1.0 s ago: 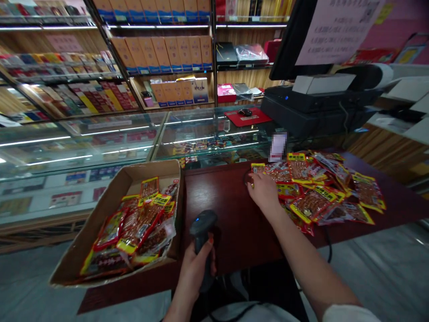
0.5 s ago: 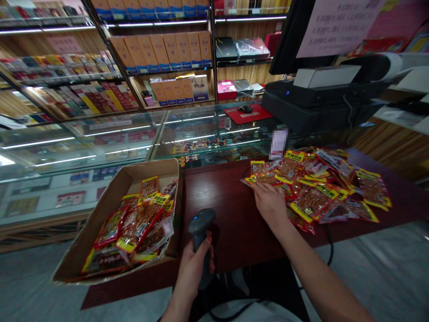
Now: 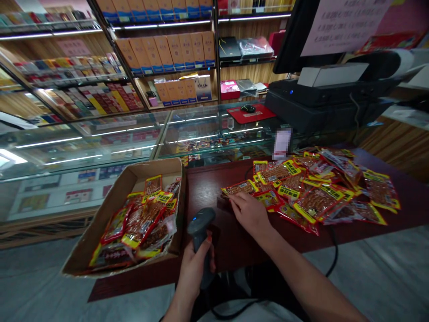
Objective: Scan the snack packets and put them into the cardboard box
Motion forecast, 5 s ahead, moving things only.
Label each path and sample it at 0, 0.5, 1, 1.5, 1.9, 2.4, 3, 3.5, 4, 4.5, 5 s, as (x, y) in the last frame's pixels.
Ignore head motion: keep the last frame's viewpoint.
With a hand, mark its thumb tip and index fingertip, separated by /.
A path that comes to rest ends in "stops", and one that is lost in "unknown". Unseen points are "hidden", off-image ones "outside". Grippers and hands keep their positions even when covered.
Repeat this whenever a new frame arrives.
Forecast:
gray handheld barcode scanner: (200, 231) (204, 235) (208, 230) (209, 232) (202, 231) (197, 234) (197, 231) (200, 237) (202, 234) (204, 235) (202, 228)
clear snack packet with dark label: (225, 200) (231, 178) (245, 188) (236, 184) (231, 186) (230, 187) (235, 182) (114, 244) stops
long yellow-ended snack packet: (240, 189) (237, 192) (237, 192) (237, 192) (237, 192) (237, 192) (237, 192) (237, 192) (237, 190) (234, 177) (232, 181)
left hand: (211, 235)/(209, 235) (214, 241)/(212, 238) (221, 238)/(218, 235) (223, 245)/(217, 253) (219, 239)/(213, 237) (212, 242)/(208, 240) (211, 238)/(208, 236) (211, 239)/(210, 240) (213, 240)/(211, 240) (215, 240)/(212, 241) (216, 234)/(213, 233)
right hand: (233, 200)/(228, 198) (233, 182)/(231, 180) (247, 175)/(236, 177) (234, 184)/(233, 180) (230, 189)/(232, 186) (230, 188)/(231, 186) (235, 184)/(237, 184) (179, 197)/(177, 186) (244, 194)/(236, 179) (233, 183)/(231, 177) (235, 180)/(234, 179)

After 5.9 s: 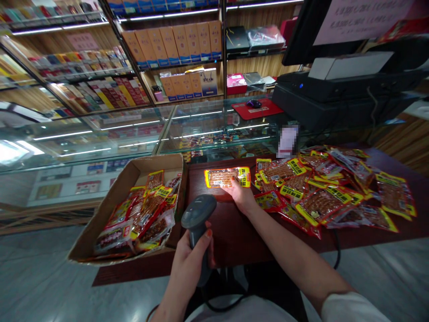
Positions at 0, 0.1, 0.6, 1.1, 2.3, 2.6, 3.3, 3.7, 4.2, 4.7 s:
gray handheld barcode scanner: (198, 223) (198, 223) (200, 227) (198, 228) (206, 220) (204, 226) (215, 225) (216, 224) stops
long yellow-ended snack packet: (228, 177) (227, 177) (235, 177) (117, 218) hidden hidden hidden hidden hidden hidden
small red snack packet: (269, 201) (269, 201) (269, 201) (269, 201) (244, 184) (235, 186) stops
left hand: (212, 229)/(208, 228) (211, 230)/(208, 228) (211, 232)/(209, 231) (209, 233)/(208, 232) (219, 229)/(214, 227) (217, 237)/(212, 238) (226, 240)/(220, 242) (226, 237)/(222, 240) stops

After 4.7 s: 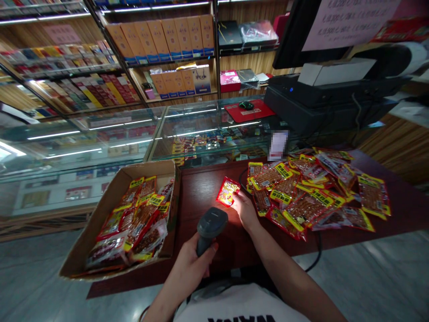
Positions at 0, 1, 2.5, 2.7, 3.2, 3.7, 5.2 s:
gray handheld barcode scanner: (208, 232) (195, 234) (200, 234) (200, 234) (196, 232) (198, 232) (195, 228)
small red snack packet: (228, 191) (154, 187) (154, 187) (154, 187) (154, 187) (154, 187) hidden
long yellow-ended snack packet: (261, 199) (261, 199) (226, 201) (226, 201) (227, 197) (139, 213) hidden
long yellow-ended snack packet: hidden hidden (257, 195) (257, 195) (257, 195) (257, 195) (230, 191)
left hand: (217, 244)/(214, 247) (205, 241)/(202, 241) (210, 247)/(204, 251) (210, 247)/(204, 251) (207, 242)/(204, 243) (207, 241)/(205, 241) (206, 238)/(203, 240)
right hand: (232, 193)/(228, 191) (188, 183)/(181, 174) (228, 195)/(222, 193) (227, 195)/(222, 196) (227, 190)/(221, 185) (192, 186)/(188, 174) (235, 193)/(238, 192)

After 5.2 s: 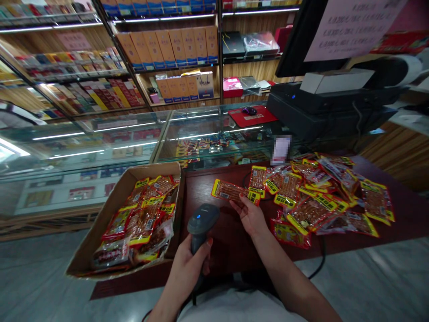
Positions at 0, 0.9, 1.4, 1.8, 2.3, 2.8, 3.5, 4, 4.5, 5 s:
long yellow-ended snack packet: (235, 192) (236, 190) (151, 197) hidden hidden hidden hidden hidden hidden hidden
long yellow-ended snack packet: (257, 181) (257, 181) (257, 181) (256, 180) (254, 180) (235, 193) (228, 197) (228, 199) (213, 183) (139, 201)
left hand: (213, 239)/(209, 241) (212, 237)/(209, 237) (212, 237)/(208, 238) (215, 235)/(211, 235) (215, 237)/(211, 237) (214, 242)/(208, 247) (214, 247)/(209, 251) (215, 245)/(209, 250) (210, 239)/(207, 239) (208, 240)/(205, 239)
right hand: (240, 195)/(243, 194) (240, 193)/(243, 193) (188, 177)/(188, 172) (253, 177)/(258, 171) (252, 181)/(261, 163) (240, 198)/(234, 183) (238, 201)/(226, 191) (237, 201)/(225, 193) (216, 186)/(212, 172) (233, 177)/(231, 170)

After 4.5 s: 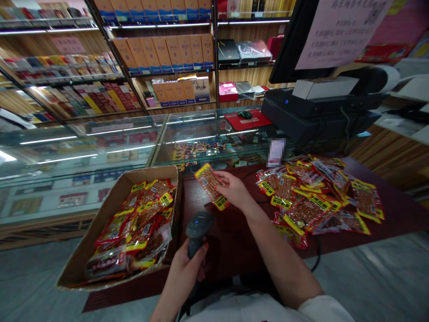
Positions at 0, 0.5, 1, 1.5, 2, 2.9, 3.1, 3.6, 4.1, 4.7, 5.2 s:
gray handheld barcode scanner: (198, 234) (196, 234) (208, 229) (207, 230) (203, 230) (207, 226) (209, 225) (212, 225) (211, 226) (198, 231) (204, 227)
long yellow-ended snack packet: (212, 186) (138, 206) (138, 206) (138, 206) (138, 206) (138, 206) (138, 206) (138, 206) (138, 206) hidden hidden
long yellow-ended snack packet: (271, 182) (271, 182) (274, 183) (267, 187) (238, 189) (231, 192) (229, 192) (227, 194) (227, 194) (159, 196) (132, 210)
left hand: (210, 242)/(206, 243) (208, 243)/(205, 243) (219, 239)/(215, 240) (219, 238)/(214, 240) (216, 240)/(212, 241) (220, 237)/(217, 238) (221, 236)/(218, 237) (223, 236)/(219, 239) (224, 237)/(219, 240) (209, 235)/(207, 238) (215, 233)/(212, 234)
right hand: (214, 189)/(210, 176) (232, 180)/(229, 172) (275, 191)/(275, 177) (261, 186)/(273, 172) (242, 192)/(245, 191) (238, 195)/(239, 194) (235, 199)/(236, 195) (232, 201)/(233, 196) (231, 201)/(233, 196) (186, 188)/(186, 174) (281, 173)/(273, 166)

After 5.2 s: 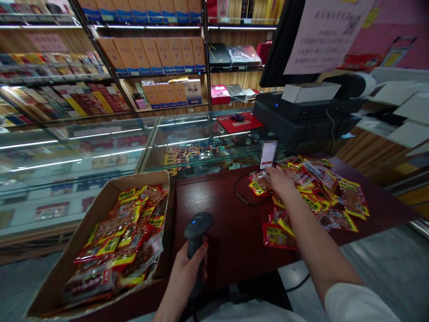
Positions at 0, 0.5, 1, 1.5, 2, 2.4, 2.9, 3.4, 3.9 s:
clear snack packet with dark label: (276, 172) (241, 189) (229, 205) (228, 211) (230, 208) (229, 207) (198, 192) (143, 226) (143, 226)
left hand: (208, 241)/(205, 242) (209, 241)/(206, 242) (211, 244)/(208, 244) (214, 246)/(210, 245) (212, 248)/(208, 250) (214, 252)/(209, 256) (209, 244)/(206, 245) (207, 244)/(205, 245) (213, 247)/(209, 247)
right hand: (273, 175)/(266, 168) (241, 194)/(237, 191) (232, 203)/(226, 196) (226, 209)/(224, 199) (232, 204)/(226, 199) (232, 204)/(225, 199) (203, 189)/(198, 181) (261, 193)/(248, 186) (270, 193)/(257, 187)

